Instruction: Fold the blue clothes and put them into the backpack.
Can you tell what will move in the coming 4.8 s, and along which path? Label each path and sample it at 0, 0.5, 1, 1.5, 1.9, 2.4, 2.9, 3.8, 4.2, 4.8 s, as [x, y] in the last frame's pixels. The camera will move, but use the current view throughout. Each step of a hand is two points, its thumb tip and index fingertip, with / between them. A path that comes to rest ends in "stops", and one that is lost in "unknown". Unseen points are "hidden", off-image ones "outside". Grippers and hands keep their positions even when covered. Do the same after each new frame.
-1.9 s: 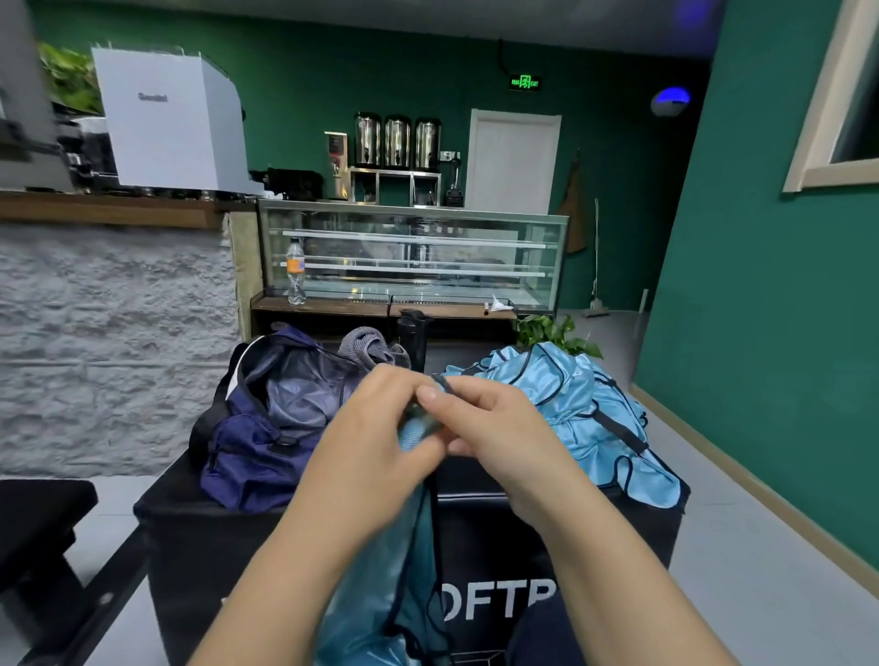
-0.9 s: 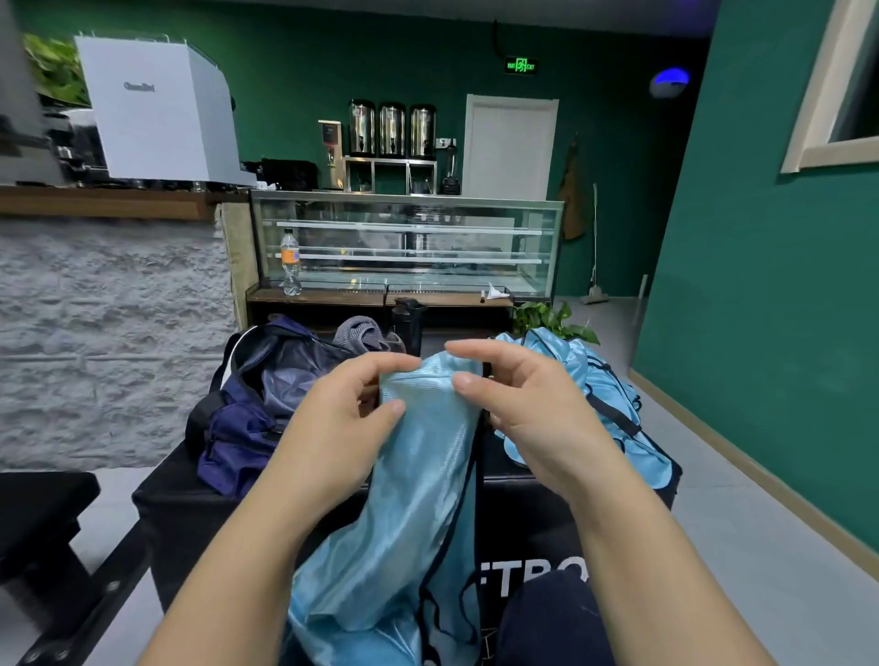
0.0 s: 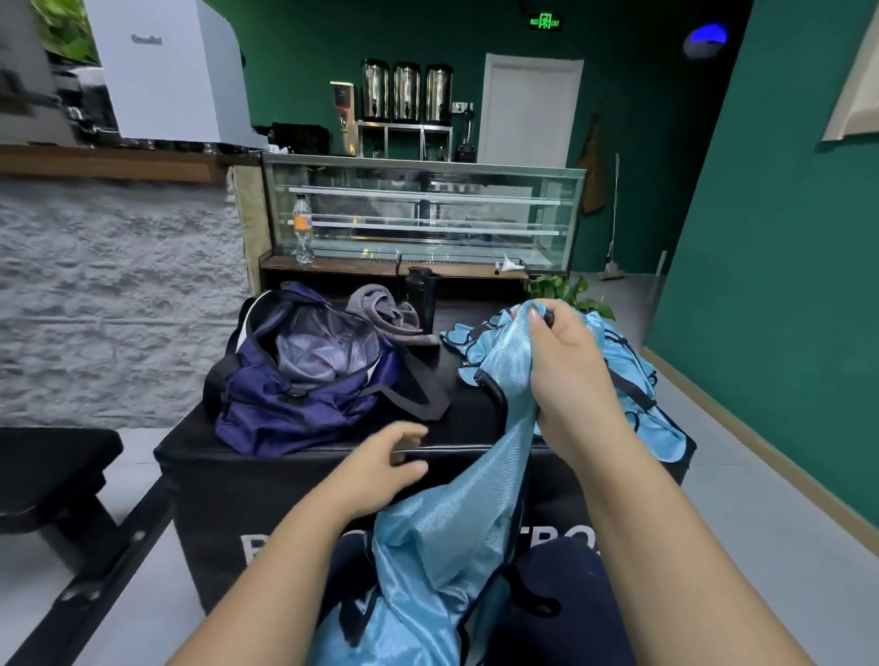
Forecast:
light blue vest with black trim: [446, 536] [465, 556] [450, 521] [468, 486] [492, 453] [474, 522] [475, 486] [486, 473] [483, 464] [461, 475]
left hand: [424, 470]/[432, 437] [440, 570]/[471, 515] [437, 429]/[469, 422] [458, 420]/[469, 400] [398, 384]/[416, 373] [454, 378]/[491, 341] [441, 341]/[445, 329] [482, 366]/[500, 370] [467, 398]/[484, 311] [458, 410]/[465, 303]
right hand: [523, 306]/[508, 330] [528, 309]/[505, 322] [459, 347]/[469, 361] [517, 359]/[501, 350] [565, 340]/[547, 316] [483, 321]/[455, 383] [488, 349]/[486, 321] [527, 356]/[505, 330] [512, 365]/[498, 309] [530, 338]/[509, 371]

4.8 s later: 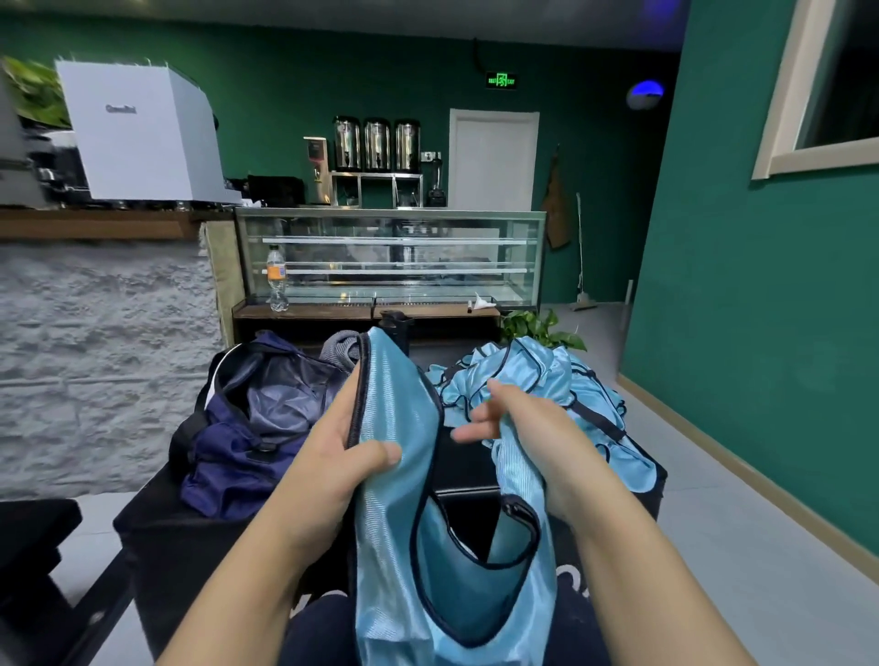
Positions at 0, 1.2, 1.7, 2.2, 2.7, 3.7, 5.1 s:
light blue vest with black trim: [419, 529] [448, 530] [458, 542] [483, 561] [452, 571] [443, 534] [429, 326]
left hand: [407, 466]/[412, 361] [411, 415]/[417, 384] [421, 419]/[401, 434] [424, 464]/[450, 446] [468, 455]/[474, 468] [460, 454]/[425, 465] [430, 16]/[438, 36]
right hand: [484, 385]/[466, 419] [477, 393]/[464, 387] [469, 406]/[469, 413] [569, 413]/[580, 410] [441, 410]/[464, 419] [472, 415]/[459, 412] [507, 25]/[480, 29]

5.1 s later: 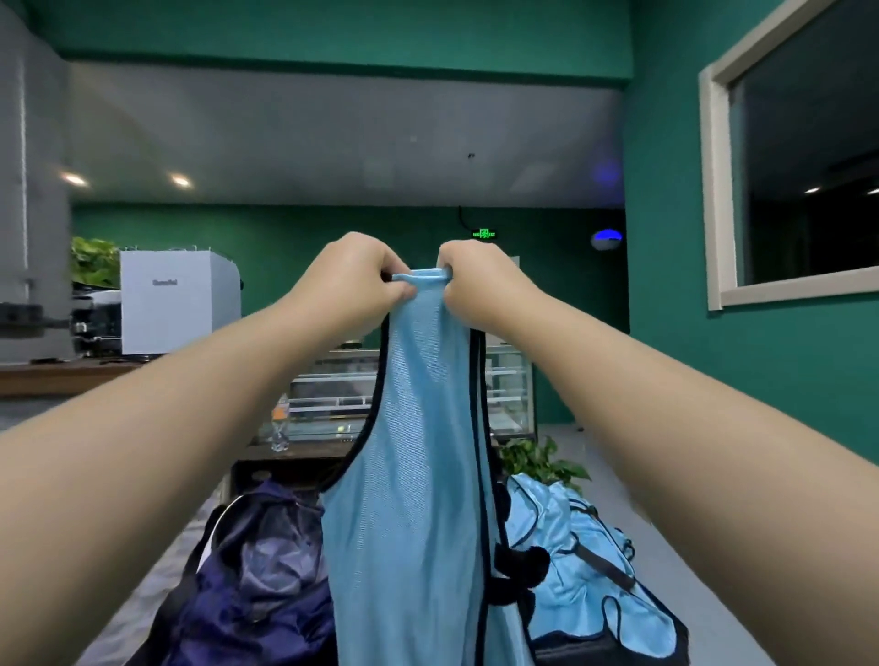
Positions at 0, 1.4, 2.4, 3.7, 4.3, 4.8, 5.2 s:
light blue vest with black trim: [416, 494] [431, 526] [456, 520] [425, 572] [419, 602] [422, 617] [425, 636]
left hand: [411, 280]/[417, 288] [404, 403]/[379, 396] [416, 459]/[410, 449] [384, 545]/[391, 533] [384, 567]/[390, 550] stops
right hand: [463, 279]/[445, 281] [543, 261]/[546, 280] [500, 323]/[501, 336] [452, 459]/[450, 467] [430, 531]/[433, 539] [425, 578]/[430, 580] [445, 567]/[459, 564]

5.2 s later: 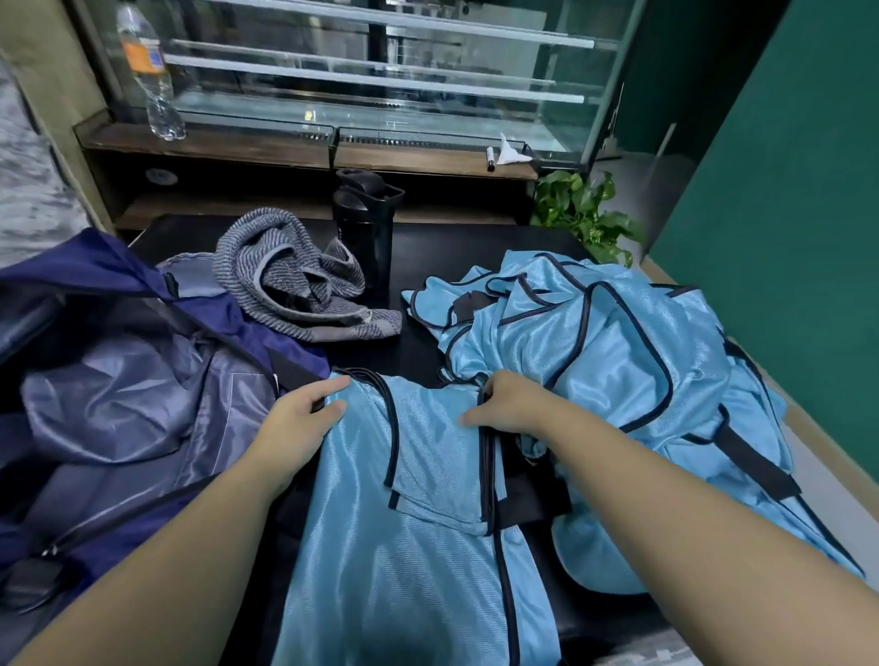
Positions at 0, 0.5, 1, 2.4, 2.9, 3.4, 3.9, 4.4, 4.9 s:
light blue vest with black trim: [416, 529] [417, 527] [411, 512] [400, 593] [402, 568] [407, 526] [404, 630] [403, 615] [405, 610]
left hand: [345, 401]/[356, 379] [347, 403]/[331, 376] [340, 364]/[334, 375] [278, 562]/[272, 570] [364, 441]/[362, 415] [344, 364]/[328, 369] outside/[294, 654] outside/[312, 664] [334, 562]/[306, 567]
right hand: [459, 419]/[482, 410] [461, 411]/[495, 416] [481, 400]/[498, 396] [513, 522]/[490, 528] [456, 462]/[446, 433] [472, 383]/[474, 370] [540, 610]/[513, 575] outside/[490, 635] [529, 612]/[495, 607]

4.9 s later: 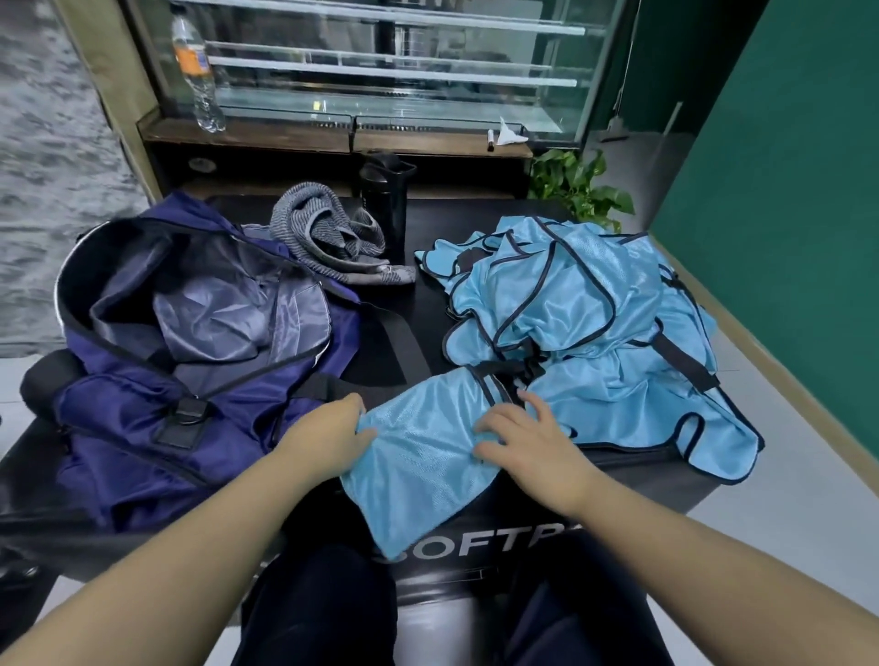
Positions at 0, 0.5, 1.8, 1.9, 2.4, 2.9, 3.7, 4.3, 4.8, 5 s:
light blue vest with black trim: [423, 453] [442, 437] [460, 428] [461, 432] [457, 428] [451, 442] [445, 426] [384, 422] [344, 419] [343, 431]
left hand: [373, 423]/[355, 424] [371, 449]/[403, 436] [401, 443]/[415, 434] [403, 441]/[417, 430] [405, 431]/[409, 441] [403, 414]/[410, 417] [432, 409]/[408, 426] [367, 409]/[371, 385] [325, 405]/[333, 367] [325, 423]/[337, 379]
right hand: [511, 460]/[486, 451] [528, 461]/[486, 425] [492, 460]/[489, 425] [496, 470]/[491, 424] [515, 431]/[504, 420] [487, 422]/[491, 439] [491, 411]/[496, 417] [433, 359]/[419, 346] [376, 351]/[360, 356] [392, 368]/[358, 357]

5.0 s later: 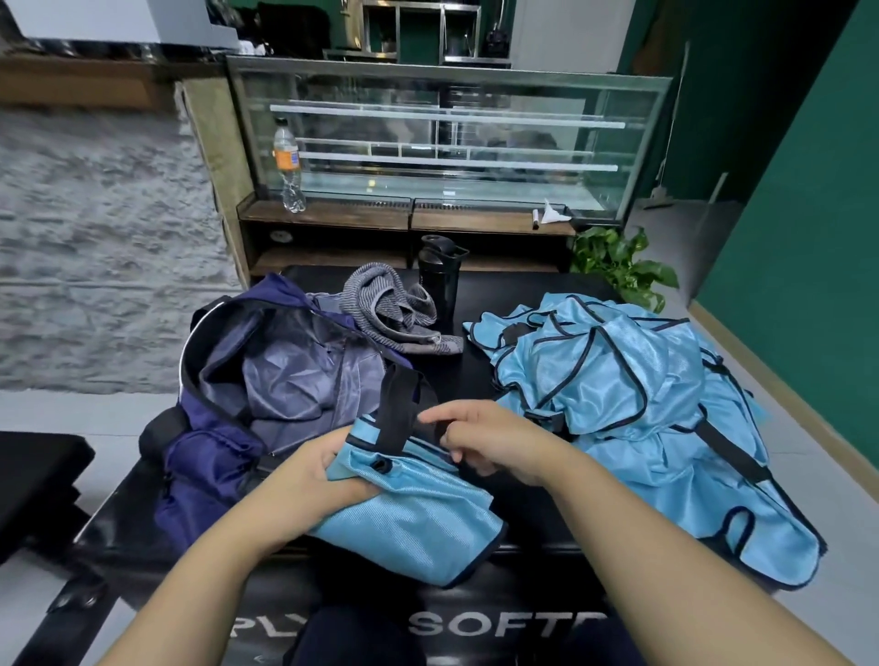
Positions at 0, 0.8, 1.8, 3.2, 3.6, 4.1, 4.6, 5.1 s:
light blue vest with black trim: [412, 505] [372, 511] [313, 400] [299, 371] stops
left hand: [391, 493]/[401, 452] [382, 481]/[376, 460] [267, 376]/[265, 360] [336, 392]/[334, 379] [424, 438]/[431, 398] [408, 483]/[408, 485] [508, 482]/[491, 439] [447, 432]/[436, 413]
right hand: [445, 442]/[416, 430] [379, 429]/[384, 360] [352, 384]/[354, 376] [338, 384]/[345, 367] [470, 397]/[467, 368] [608, 449]/[632, 415] [585, 460]/[606, 418] [622, 366]/[669, 364]

